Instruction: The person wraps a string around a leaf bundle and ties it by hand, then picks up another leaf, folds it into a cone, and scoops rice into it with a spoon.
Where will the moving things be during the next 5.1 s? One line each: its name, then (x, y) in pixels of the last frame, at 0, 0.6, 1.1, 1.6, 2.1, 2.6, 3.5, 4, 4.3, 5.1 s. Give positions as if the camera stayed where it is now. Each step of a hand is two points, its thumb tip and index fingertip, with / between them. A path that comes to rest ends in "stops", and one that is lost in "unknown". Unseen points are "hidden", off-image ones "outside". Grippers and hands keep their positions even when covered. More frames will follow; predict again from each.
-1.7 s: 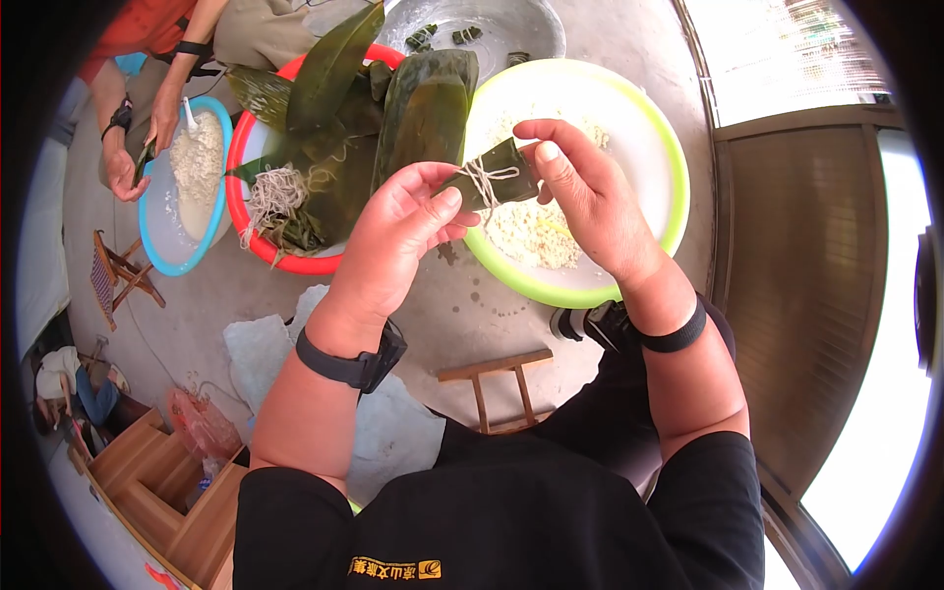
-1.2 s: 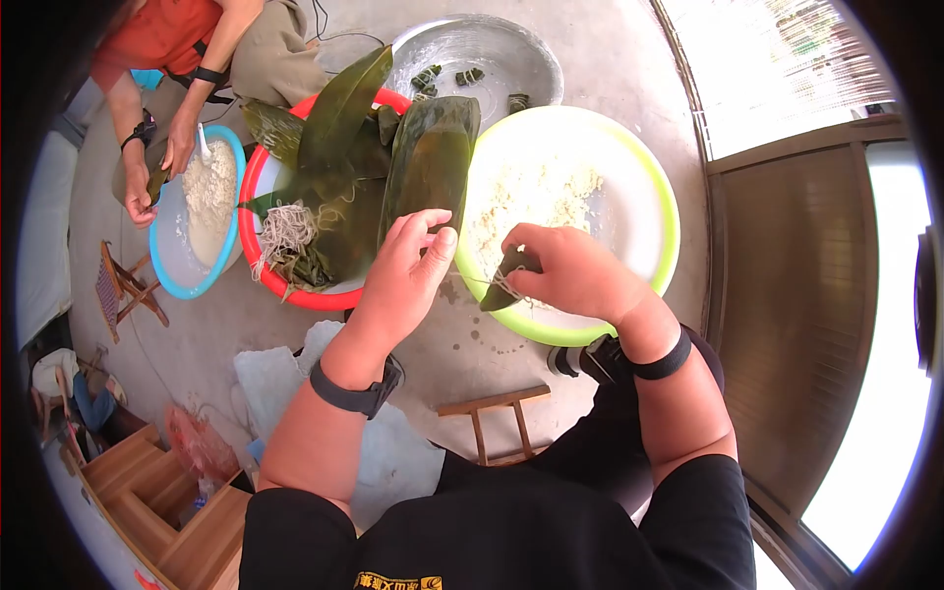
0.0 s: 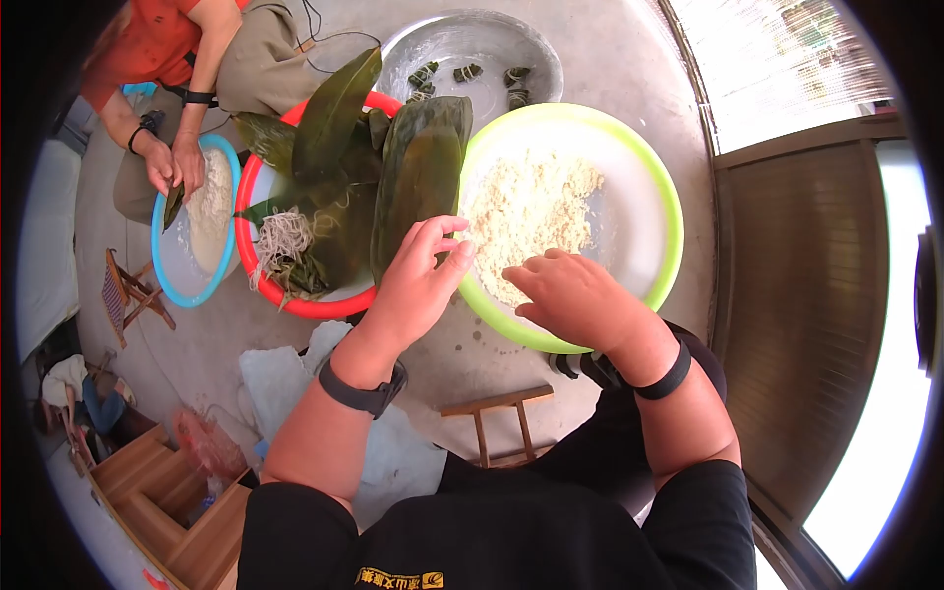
left hand: (470, 244)/(465, 227) (525, 254)/(515, 227) (486, 196)/(538, 213) (508, 204)/(561, 220) (491, 198)/(546, 210) (476, 216)/(514, 227) (319, 269)/(363, 270) (321, 277)/(366, 275) (323, 277)/(368, 274) (415, 307)/(417, 283)
right hand: (531, 309)/(519, 282) (556, 301)/(543, 266) (583, 356)/(550, 306) (632, 190)/(640, 153) (571, 293)/(555, 255) (541, 305)/(530, 256) (519, 306)/(500, 278) (517, 307)/(499, 279) (509, 320)/(490, 291) (301, 491)/(252, 409)

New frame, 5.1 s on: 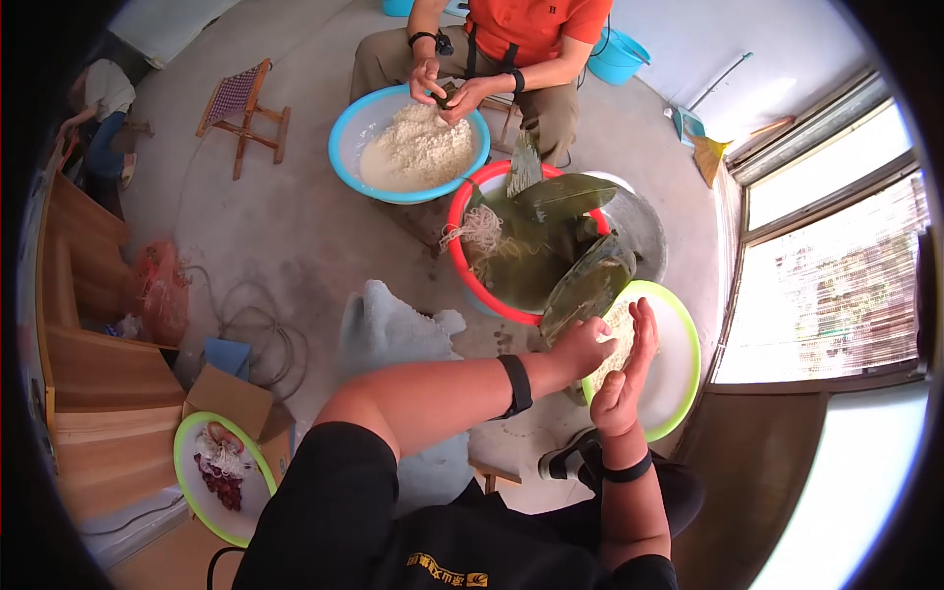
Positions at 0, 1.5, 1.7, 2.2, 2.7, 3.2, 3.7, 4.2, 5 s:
left hand: (615, 339)/(603, 331) (568, 379)/(567, 367) (569, 381)/(569, 371) (546, 389)/(547, 377) (567, 384)/(567, 373) (560, 382)/(562, 370) (554, 383)/(558, 372) (541, 391)/(547, 378) (548, 390)/(554, 377)
right hand: (616, 372)/(646, 311) (489, 338)/(520, 289) (508, 337)/(533, 292) (534, 352)/(551, 317) (543, 359)/(560, 326) (528, 345)/(543, 314) (529, 333)/(540, 310) (509, 326)/(510, 303) (522, 335)/(519, 318)

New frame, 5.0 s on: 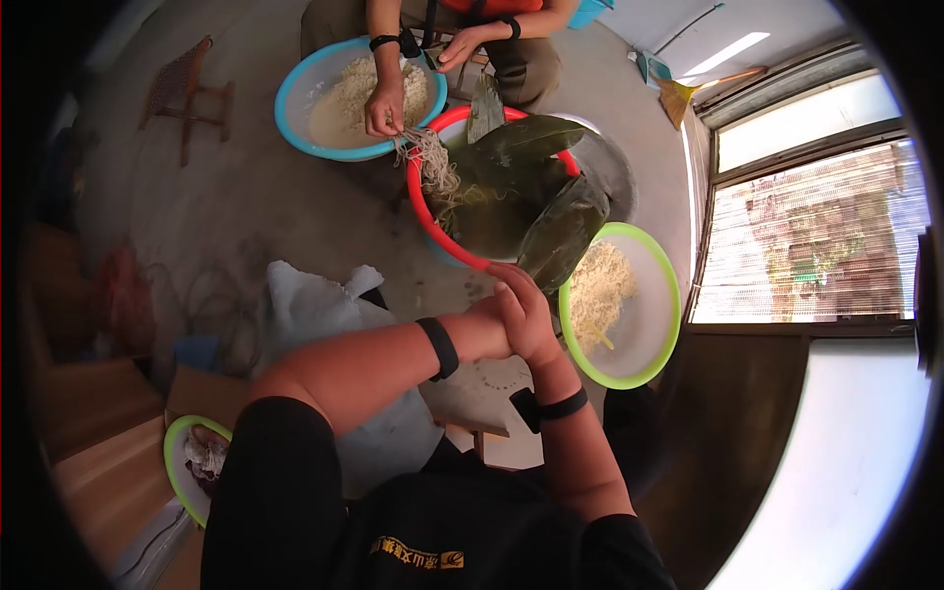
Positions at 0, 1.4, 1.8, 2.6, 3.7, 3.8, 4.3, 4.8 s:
left hand: (529, 343)/(534, 328) (515, 353)/(521, 347) (501, 368)/(502, 354) (510, 349)/(505, 333) (513, 323)/(516, 294) (519, 320)/(526, 284) (517, 305)/(529, 277) (505, 307)/(508, 288)
right hand: (497, 288)/(492, 269) (504, 309)/(494, 294) (499, 314)/(488, 301) (531, 342)/(538, 332) (551, 273)/(550, 271) (555, 272)/(554, 268) (533, 289)/(541, 266) (524, 291)/(534, 266)

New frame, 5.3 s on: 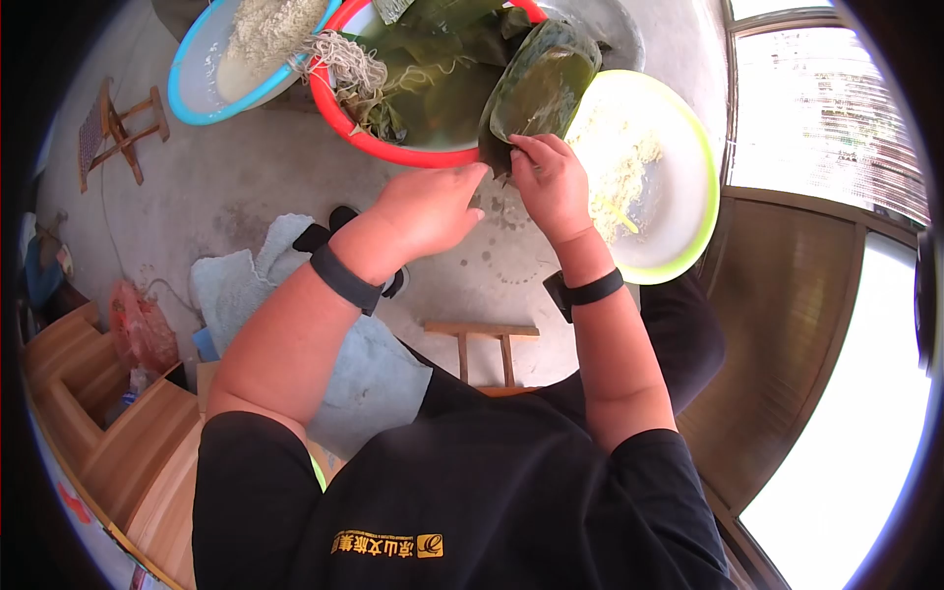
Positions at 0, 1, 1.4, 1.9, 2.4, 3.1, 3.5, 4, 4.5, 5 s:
large green bamboo leaf: (541, 88) (606, 68) (526, 124) (534, 146) (522, 171) (522, 163) (530, 165) (542, 179) (478, 178) (503, 151)
left hand: (474, 213)/(477, 172) (492, 217)/(492, 173) (501, 167)/(501, 161) (501, 219)/(498, 171) (490, 227)/(480, 177) (490, 229)/(483, 173) (498, 227)/(494, 169) (502, 186)/(483, 153) (493, 156)/(477, 124) (517, 174)/(508, 124)
right hand: (517, 154)/(514, 139) (653, 100)/(647, 87) (510, 233)/(502, 215) (575, 174)/(566, 163) (562, 119)/(571, 100) (553, 135)/(539, 115) (585, 159)/(581, 152) (563, 175)/(564, 146) (476, 245)/(476, 204) (538, 167)/(527, 145)

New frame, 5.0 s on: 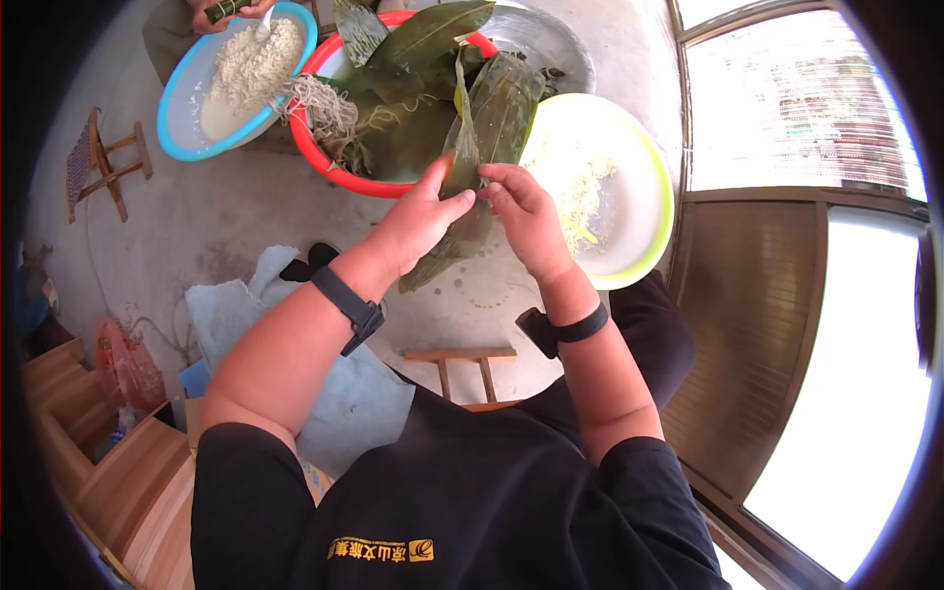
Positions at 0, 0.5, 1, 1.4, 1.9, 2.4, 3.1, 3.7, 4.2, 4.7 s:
large green bamboo leaf: (463, 177) (532, 141) (546, 211) (552, 321) (525, 323) (522, 316) (497, 261) (483, 292) (491, 270) (510, 275)
left hand: (474, 193)/(465, 151) (486, 232)/(501, 173) (489, 240)/(498, 217) (485, 287)/(510, 286) (501, 304)/(495, 301) (491, 293)/(500, 295) (488, 238)/(487, 229) (472, 239)/(487, 249) (463, 244)/(496, 224) (482, 248)/(509, 229)
right hand: (493, 186)/(482, 168) (517, 213)/(500, 190) (586, 239)/(510, 247) (607, 235)/(505, 262) (539, 275)/(521, 268) (532, 252)/(517, 261) (517, 288)/(510, 231) (529, 263)/(524, 256) (553, 279)/(510, 268) (516, 281)/(511, 245)

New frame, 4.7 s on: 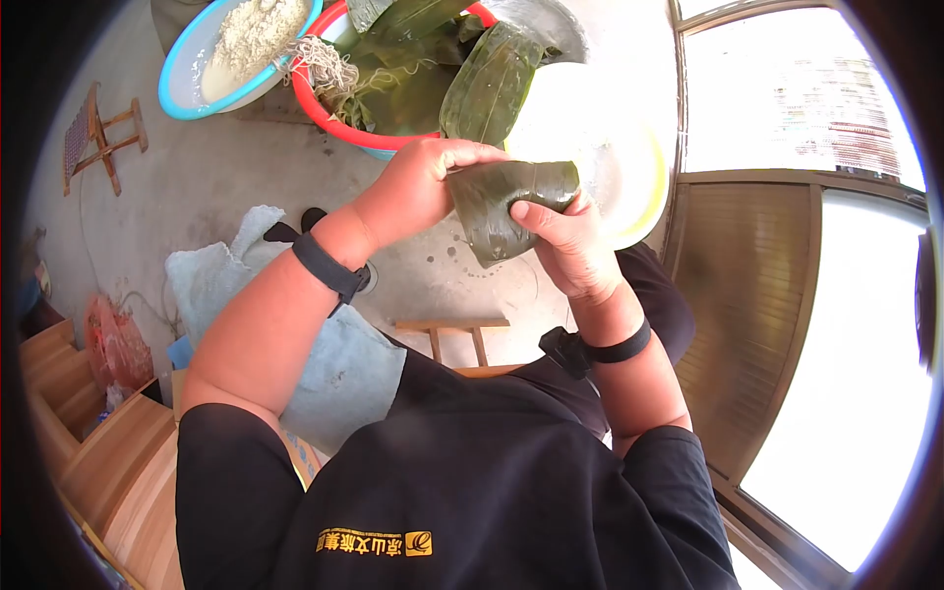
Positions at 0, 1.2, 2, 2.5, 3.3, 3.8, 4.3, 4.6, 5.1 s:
large green bamboo leaf: (509, 204) (525, 192) (521, 191) (523, 185) (474, 168) (484, 189) (512, 181) (510, 178) (496, 186)
left hand: (481, 180)/(509, 162) (502, 179)/(510, 161) (496, 181)/(498, 170) (482, 173)/(490, 163) (454, 137)/(479, 133) (469, 146)/(493, 144) (492, 132)/(517, 133) (510, 157)/(520, 136) (484, 164)/(500, 137)
right hand: (516, 205)/(511, 172) (536, 189)/(534, 177) (523, 180)/(523, 184) (523, 192)/(523, 190) (476, 219)/(475, 199) (492, 182)/(504, 150) (530, 128)/(533, 114) (531, 133)/(538, 122) (524, 138)/(533, 125)

